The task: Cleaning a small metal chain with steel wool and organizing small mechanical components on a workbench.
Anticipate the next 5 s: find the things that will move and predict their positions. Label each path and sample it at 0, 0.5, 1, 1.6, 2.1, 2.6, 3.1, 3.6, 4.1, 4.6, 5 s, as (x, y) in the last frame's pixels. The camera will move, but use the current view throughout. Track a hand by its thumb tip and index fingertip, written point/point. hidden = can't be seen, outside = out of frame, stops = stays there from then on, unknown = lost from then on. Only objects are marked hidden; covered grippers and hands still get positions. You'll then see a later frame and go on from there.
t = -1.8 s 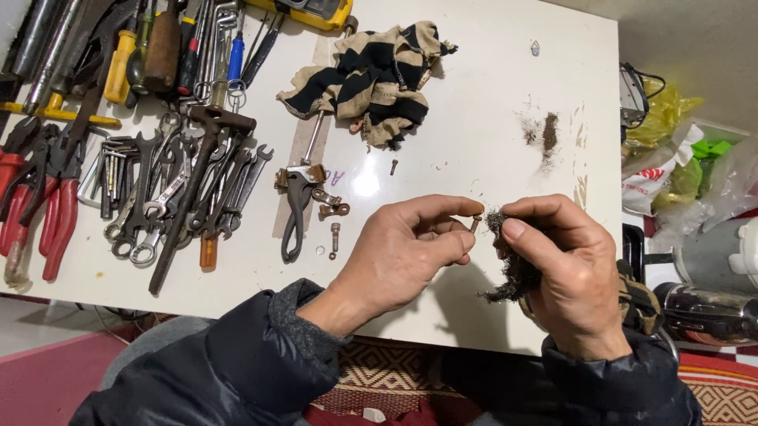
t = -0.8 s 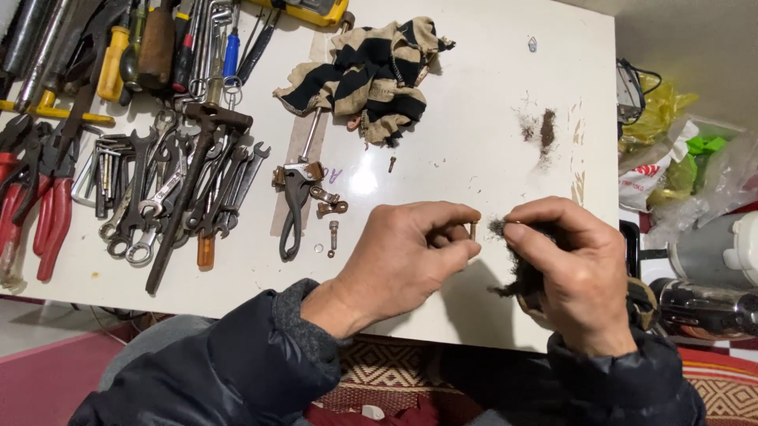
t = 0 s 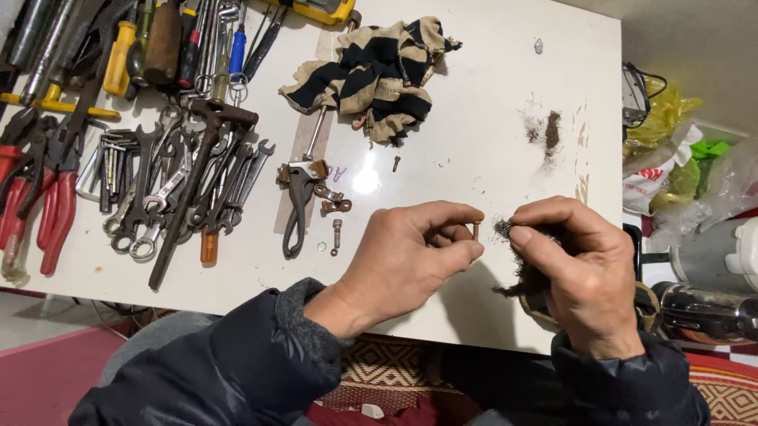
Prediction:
steel wool clump: (526, 260) (518, 262) (521, 251) (519, 255) (514, 269) (513, 269) (507, 261) (508, 259) (514, 249) stops
small rusty bolt: (476, 231) (482, 235) (475, 235) (473, 234) (476, 231) (480, 234) (475, 229) (478, 223) (479, 222) (465, 228) (464, 222)
left hand: (480, 245)/(484, 220) (483, 250)/(491, 223) (473, 250)/(490, 227) (478, 250)/(483, 224) (477, 249)/(488, 223) (477, 251)/(492, 222) (474, 247)/(485, 220) (481, 241)/(485, 216) (479, 241)/(492, 242) (463, 249)/(435, 243) (464, 245)/(472, 212)
right hand: (516, 232)/(518, 224) (494, 240)/(493, 235) (492, 233)/(486, 231) (508, 228)/(507, 222) (503, 235)/(504, 229) (496, 239)/(498, 229) (490, 231)/(491, 223) (494, 219)/(500, 212) (504, 207)/(509, 199) (506, 209)/(508, 194) (496, 211)/(502, 206)

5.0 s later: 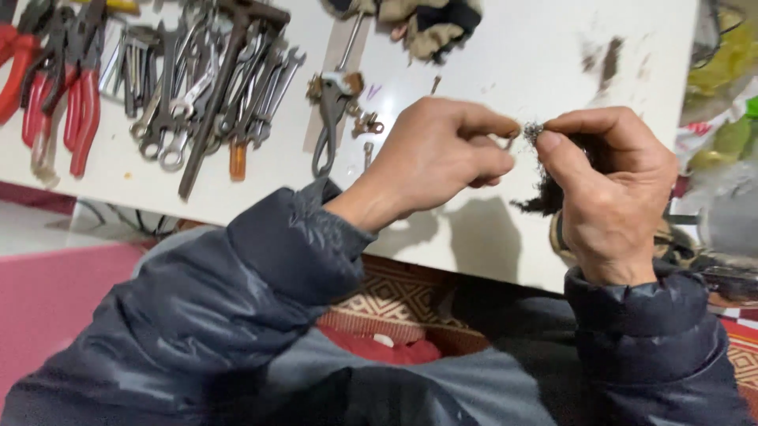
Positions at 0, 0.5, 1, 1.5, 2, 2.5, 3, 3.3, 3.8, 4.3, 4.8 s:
steel wool clump: (554, 175) (567, 176) (565, 184) (561, 189) (548, 191) (559, 180) (564, 182) (556, 184) (564, 183) (555, 183) (549, 188)
small rusty bolt: (510, 141) (510, 142) (510, 140) (517, 146) (516, 153) (519, 154) (516, 144) (517, 155) (514, 143) (515, 148) (518, 154)
left hand: (509, 164)/(519, 133) (511, 161)/(522, 133) (510, 162)/(524, 122) (517, 167)/(529, 136) (510, 169)/(530, 142) (515, 169)/(528, 145) (517, 162)/(528, 133) (514, 168)/(528, 145) (514, 161)/(526, 134) (513, 164)/(528, 137) (516, 168)/(533, 146)
right hand: (546, 132)/(554, 126) (552, 135)/(556, 129) (548, 148)/(558, 138) (547, 152)/(553, 142) (527, 158)/(530, 150) (536, 155)/(534, 151) (539, 157)/(540, 151) (533, 156)/(531, 153) (544, 154)/(547, 149) (544, 152)/(547, 141) (531, 157)/(534, 154)

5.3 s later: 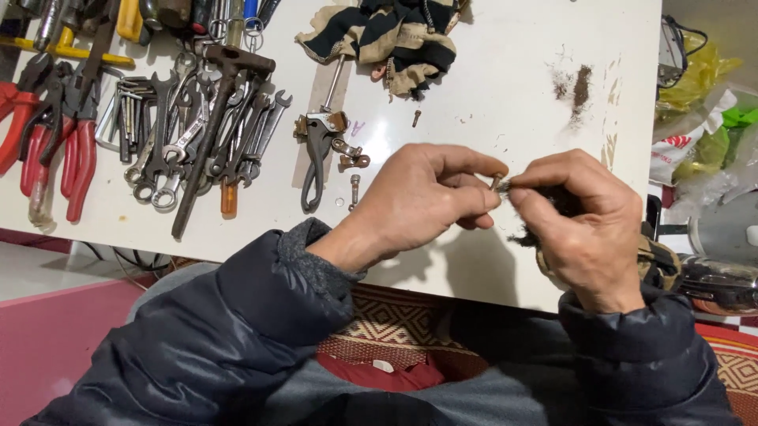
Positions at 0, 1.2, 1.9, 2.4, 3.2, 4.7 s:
steel wool clump: (542, 211) (541, 214) (536, 215) (546, 214) (535, 209) (523, 223)
left hand: (501, 200)/(509, 176) (496, 194)/(515, 166) (491, 197)/(509, 171) (496, 192)/(510, 166) (489, 191)/(503, 177) (494, 174)/(497, 195)
right hand: (518, 187)/(515, 186) (525, 180)/(528, 177) (520, 181)/(519, 177) (531, 184)/(534, 178) (538, 169)/(535, 152) (521, 188)/(525, 169)

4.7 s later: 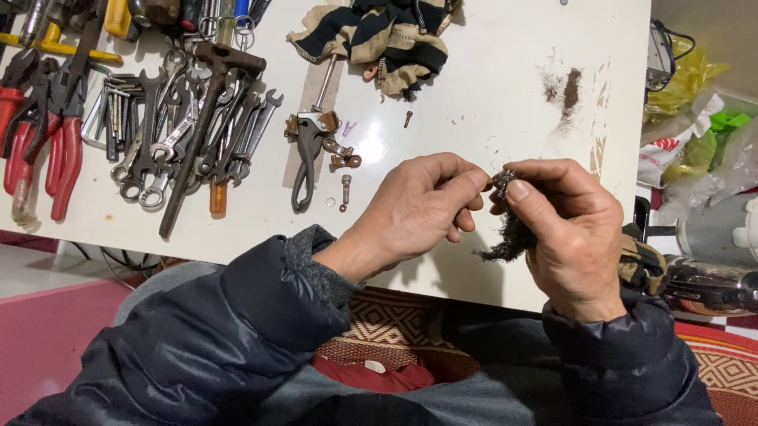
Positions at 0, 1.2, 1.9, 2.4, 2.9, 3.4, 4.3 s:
steel wool clump: (512, 222) (512, 223) (513, 218) (492, 217) (505, 224) (515, 214) (506, 231)
left hand: (483, 174)/(486, 195) (487, 188)/(489, 209) (481, 191)/(486, 204) (476, 176)/(480, 179) (481, 181)/(485, 198) (480, 183)/(476, 206) (478, 187)/(479, 209)
right hand: (510, 188)/(514, 169) (497, 203)/(508, 192) (492, 204)/(498, 191) (504, 180)/(497, 171) (500, 187)/(501, 186) (506, 201)/(511, 177) (496, 192)/(498, 189)

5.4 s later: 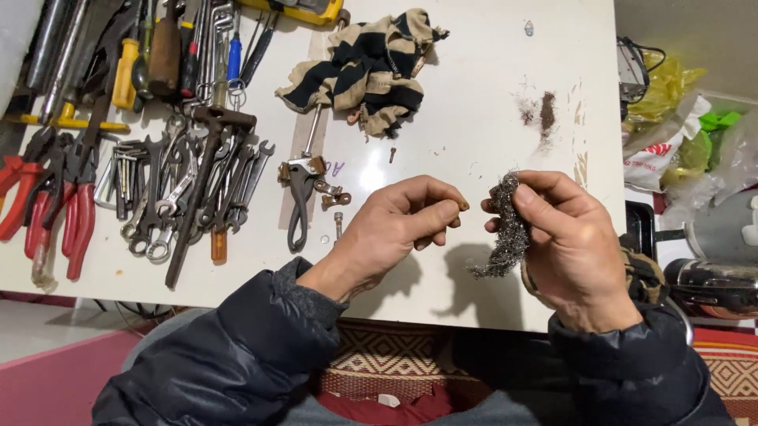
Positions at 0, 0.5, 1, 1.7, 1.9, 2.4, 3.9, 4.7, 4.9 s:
steel wool clump: (507, 228) (505, 232) (491, 224) (467, 233) (465, 236) (468, 230) (472, 235) (519, 210) (527, 208)
small rusty bolt: (463, 206) (465, 210) (463, 208) (466, 204) (466, 204) (473, 204) (477, 204) (384, 152) (385, 153)
left hand: (455, 209)/(464, 206) (458, 212)/(465, 207) (458, 210)/(463, 204) (457, 204)/(464, 211) (460, 205)/(465, 215) (475, 233)/(468, 209) (467, 207)/(478, 208) (367, 159)/(377, 161) (370, 155)/(374, 160)
right hand: (520, 192)/(516, 179) (517, 192)/(507, 186) (510, 194)/(513, 182) (482, 206)/(473, 194) (477, 214)/(470, 188) (484, 206)/(479, 191) (485, 210)/(481, 190) (505, 207)/(510, 171) (514, 204)/(520, 170)

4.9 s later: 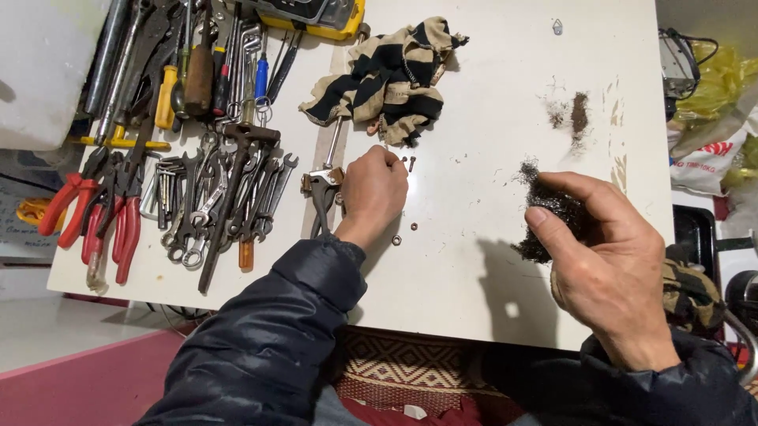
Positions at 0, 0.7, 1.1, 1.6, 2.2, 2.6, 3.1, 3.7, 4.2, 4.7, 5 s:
steel wool clump: (548, 218) (563, 216) (562, 218) (570, 225) (564, 221) (548, 229) (516, 228) (514, 228) (521, 229) (540, 235) (544, 238)
small rusty bolt: (405, 161) (428, 181) (428, 181) (421, 173) (413, 165) stops
small copper-colored nut: (413, 226) (413, 226) (413, 226) (413, 226) (413, 226) (413, 226) (413, 226) (413, 226) (413, 226) (442, 221) (466, 217)
left hand: (390, 163)/(395, 168) (396, 177)/(393, 173) (413, 191)/(401, 182) (411, 165)/(407, 178) (407, 166)/(397, 172) (380, 161)/(373, 164) (326, 212)/(325, 209) (384, 229)/(380, 235) (407, 229)/(395, 233) (423, 223)/(424, 229) (458, 215)/(467, 216)
right hand: (534, 213)/(541, 177) (547, 213)/(553, 181) (541, 212)/(547, 181) (549, 221)/(553, 194) (544, 225)/(551, 189) (527, 236)/(532, 202) (499, 236)/(497, 203) (495, 238)/(494, 202) (503, 238)/(500, 203) (535, 220)/(530, 184) (546, 209)/(537, 190)

